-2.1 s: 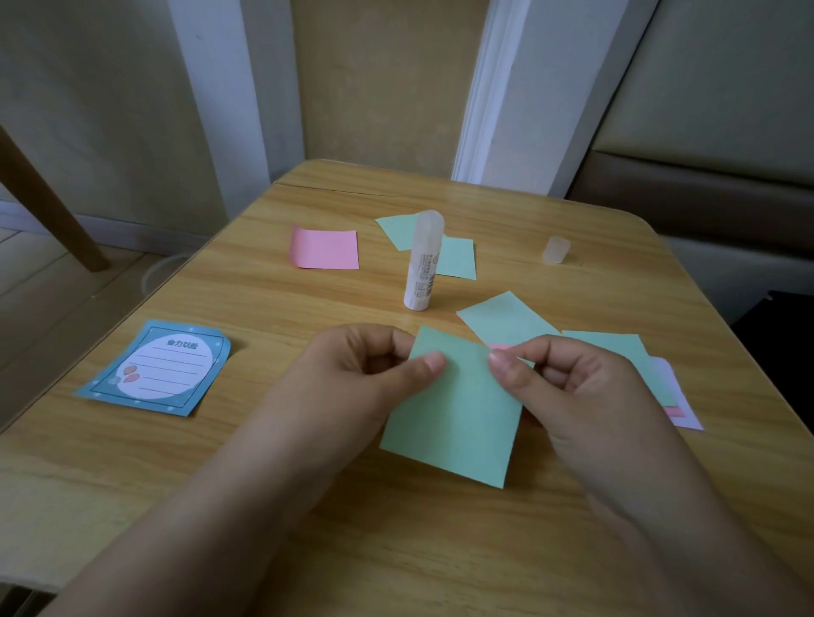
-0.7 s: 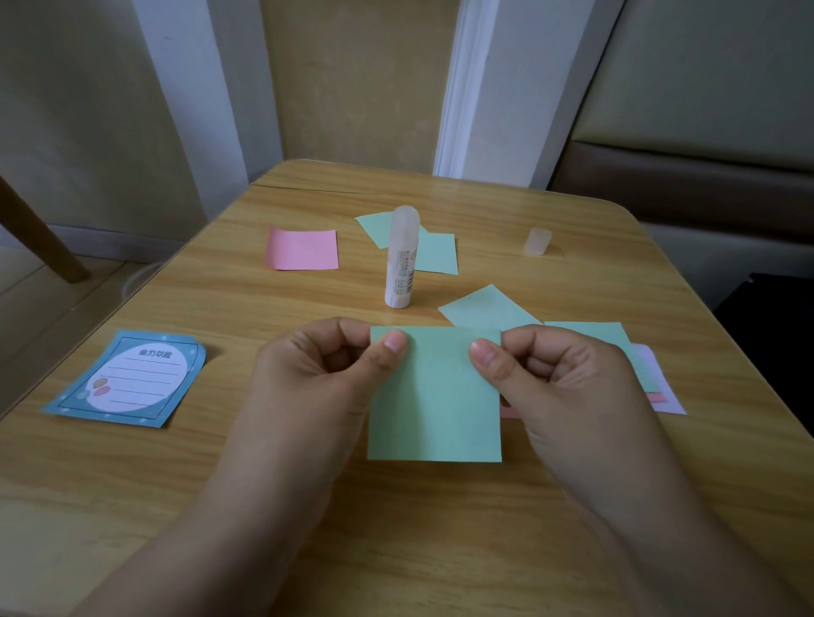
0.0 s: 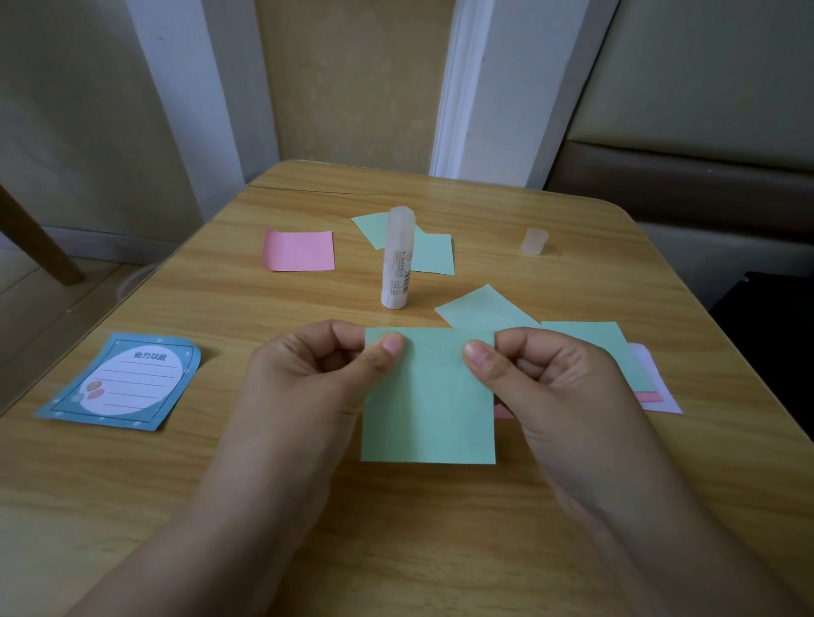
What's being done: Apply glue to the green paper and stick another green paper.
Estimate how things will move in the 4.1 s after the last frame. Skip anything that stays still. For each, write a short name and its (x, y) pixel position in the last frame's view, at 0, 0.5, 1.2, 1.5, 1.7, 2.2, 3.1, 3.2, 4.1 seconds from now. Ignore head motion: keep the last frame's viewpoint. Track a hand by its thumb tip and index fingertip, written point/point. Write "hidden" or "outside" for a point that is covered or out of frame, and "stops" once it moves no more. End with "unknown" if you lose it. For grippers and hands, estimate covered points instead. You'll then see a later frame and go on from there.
green square paper: (429, 396) (441, 399) (439, 400) (439, 399) (440, 398) (460, 432) (441, 402) (439, 399) (453, 394)
left hand: (411, 348)/(408, 356) (419, 350)/(419, 360) (414, 348)/(415, 358) (415, 351)/(415, 359) (416, 353)/(412, 360) (449, 371)/(455, 363) (404, 342)/(418, 362) (401, 338)/(418, 362) (431, 364)/(449, 364)
right hand: (462, 351)/(453, 366) (477, 351)/(462, 347) (470, 351)/(461, 359) (471, 354)/(464, 357) (471, 350)/(464, 363) (448, 375)/(450, 387) (483, 359)/(466, 359) (486, 352)/(465, 360) (459, 354)/(455, 378)

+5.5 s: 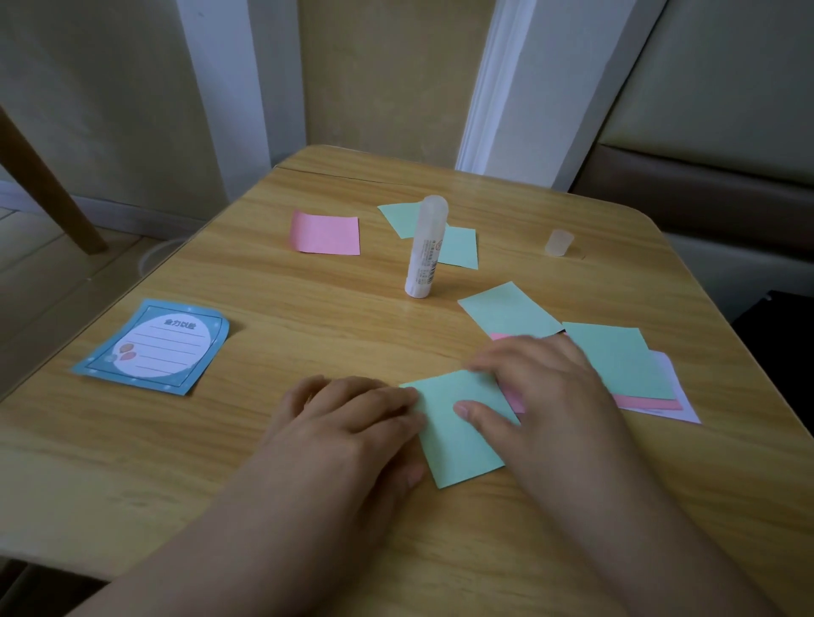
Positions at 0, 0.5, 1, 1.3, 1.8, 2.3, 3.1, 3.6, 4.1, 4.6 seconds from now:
green square paper: (460, 426) (464, 424) (467, 423) (465, 415) (468, 424) (470, 425) (465, 399) (469, 414) (467, 425) (452, 427)
left hand: (419, 472)/(423, 447) (433, 483)/(414, 455) (444, 484)/(419, 452) stops
right hand: (447, 401)/(451, 376) (511, 400)/(463, 379) (521, 423)/(477, 408) (477, 471)/(431, 441) (501, 491)/(453, 464) (563, 471)/(511, 460) (468, 441)/(412, 396) (491, 456)/(445, 428) (540, 483)/(482, 454) (468, 437)/(414, 381)

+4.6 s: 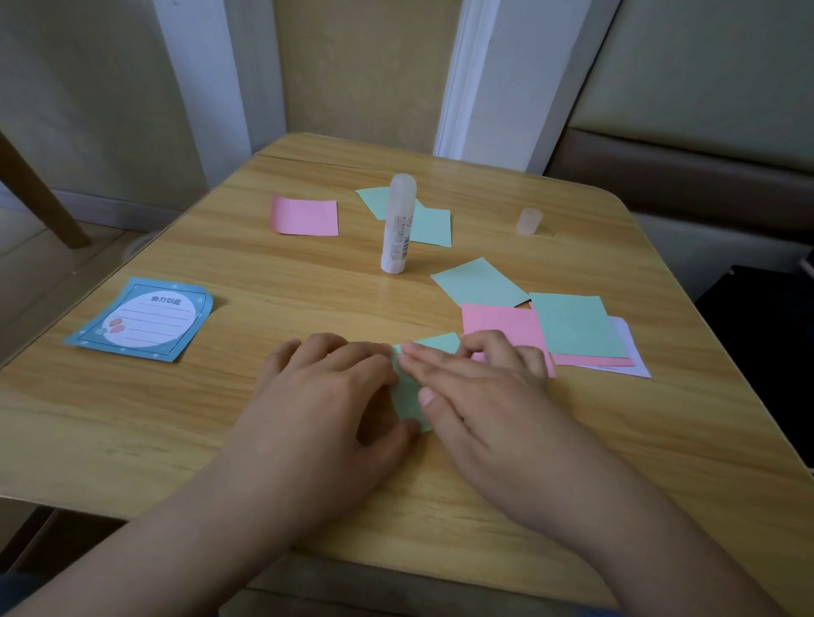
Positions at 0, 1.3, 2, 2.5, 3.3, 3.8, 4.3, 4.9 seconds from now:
green square paper: (420, 382) (432, 380) (430, 378) (428, 355) (409, 377) (415, 377) (416, 372) (469, 338)
left hand: (413, 431)/(396, 398) (410, 429)/(390, 406) (418, 423)/(399, 371) (407, 370)/(406, 311) (346, 395)/(355, 416) (389, 417)/(359, 422) (386, 414)/(361, 410) (373, 340)/(379, 285)
right hand: (429, 383)/(387, 344) (490, 424)/(450, 401) (471, 348)/(465, 325) (453, 350)/(449, 322) (462, 410)/(427, 401) (469, 398)/(439, 410) (448, 354)/(413, 327) (466, 298)/(455, 263)

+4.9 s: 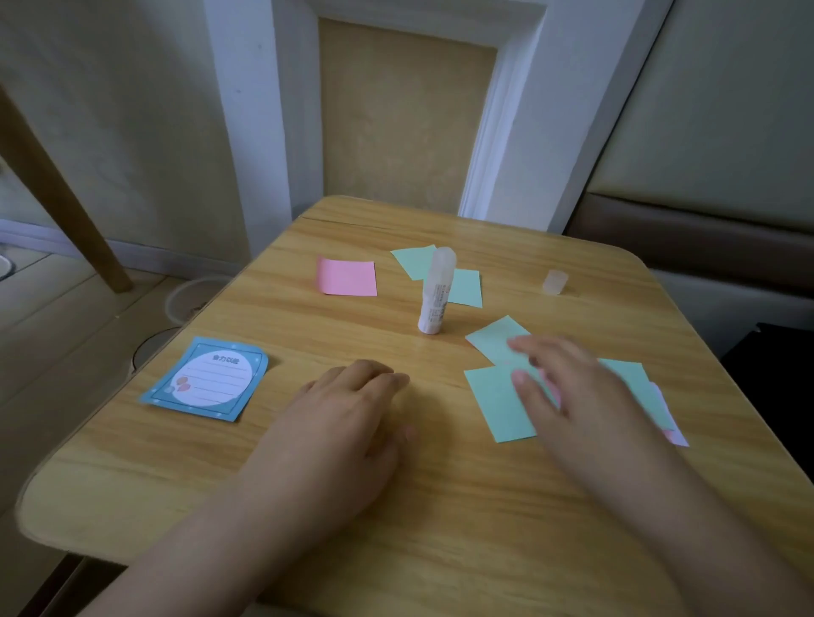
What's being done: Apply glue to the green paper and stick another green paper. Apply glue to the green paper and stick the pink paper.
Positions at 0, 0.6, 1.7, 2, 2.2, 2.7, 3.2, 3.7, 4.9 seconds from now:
green square paper: (464, 288) (463, 284) (416, 409) (420, 408) (424, 406) (421, 407) stops
white glue stick: (436, 291) (436, 291) (436, 291) (435, 292) (449, 281) (423, 332) (412, 342) (458, 327) (471, 331)
left hand: (421, 408)/(424, 352) (420, 328)/(411, 288) (388, 456)/(406, 455) (389, 453)/(397, 448) (404, 455)/(404, 453) (399, 467)/(394, 472) (406, 463)/(394, 473) (407, 468)/(391, 474) (402, 473)/(388, 473)
right hand: (507, 367)/(493, 332) (456, 286)/(464, 252) (449, 327)/(466, 300) (414, 306)/(422, 287) (435, 294)/(429, 284) (397, 324)/(422, 336) (388, 334)/(412, 343) (439, 310)/(457, 326) (455, 311)/(469, 333)

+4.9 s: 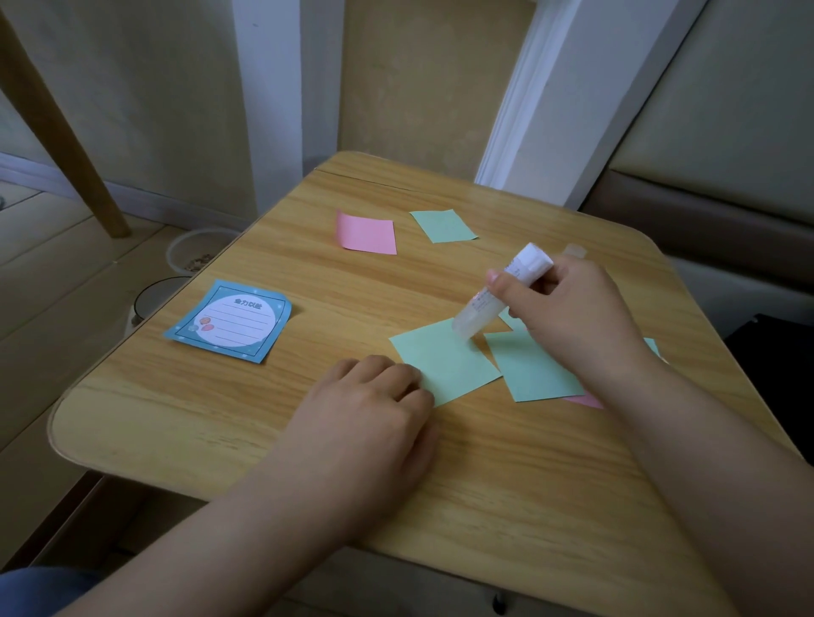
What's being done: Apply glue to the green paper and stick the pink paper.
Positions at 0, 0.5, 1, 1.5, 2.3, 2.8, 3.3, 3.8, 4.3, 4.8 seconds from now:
green square paper: (445, 360) (450, 363) (450, 363) (449, 362) (464, 369) (438, 369) (444, 366) (441, 365) stops
white glue stick: (501, 291) (477, 325) (525, 318) (476, 344) (539, 352) (532, 351) (536, 340) (519, 345) (490, 353) (474, 364)
left hand: (428, 421)/(410, 423) (427, 425)/(406, 420) (434, 425)/(407, 422) (433, 420)/(404, 426) (434, 420)/(408, 428) (422, 417)/(404, 428) (420, 421)/(404, 434) (411, 443)/(391, 451) (408, 444)/(385, 454) (410, 443)/(384, 454)
right hand: (487, 269)/(496, 294) (464, 298)/(478, 329) (512, 290)/(521, 323) (467, 312)/(484, 354) (531, 322)/(541, 359) (533, 319)/(529, 353) (536, 314)/(532, 345) (513, 316)/(511, 350) (485, 321)/(484, 355) (467, 328)/(478, 371)

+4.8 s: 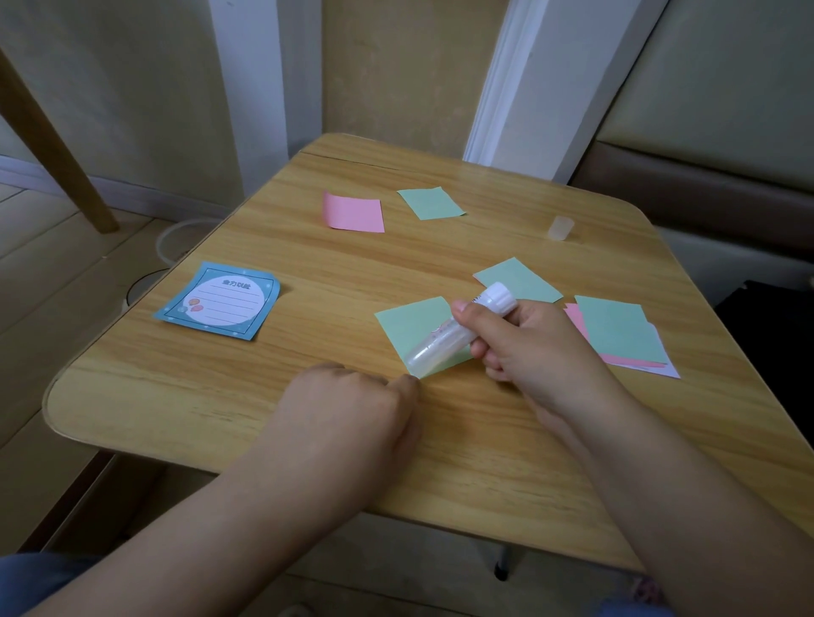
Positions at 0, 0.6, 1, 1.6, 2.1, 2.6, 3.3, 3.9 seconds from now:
white glue stick: (460, 331) (510, 329) (532, 325) (476, 219) (450, 203) stops
pink square paper: (354, 212) (354, 212) (354, 212) (354, 212) (354, 212) (373, 216) (474, 302) (471, 272)
left hand: (401, 409)/(377, 423) (397, 402)/(374, 421) (410, 399)/(382, 422) (401, 259)/(392, 247) (349, 228)/(333, 200) (371, 227)/(353, 209) (402, 311)/(420, 283) (400, 392)/(381, 366)
right hand: (453, 297)/(466, 339) (503, 301)/(515, 336) (528, 298)/(541, 329) (470, 223)/(460, 215) (431, 221)/(445, 196) (492, 262)/(512, 213) (483, 314)/(481, 328) (475, 286)/(476, 304)

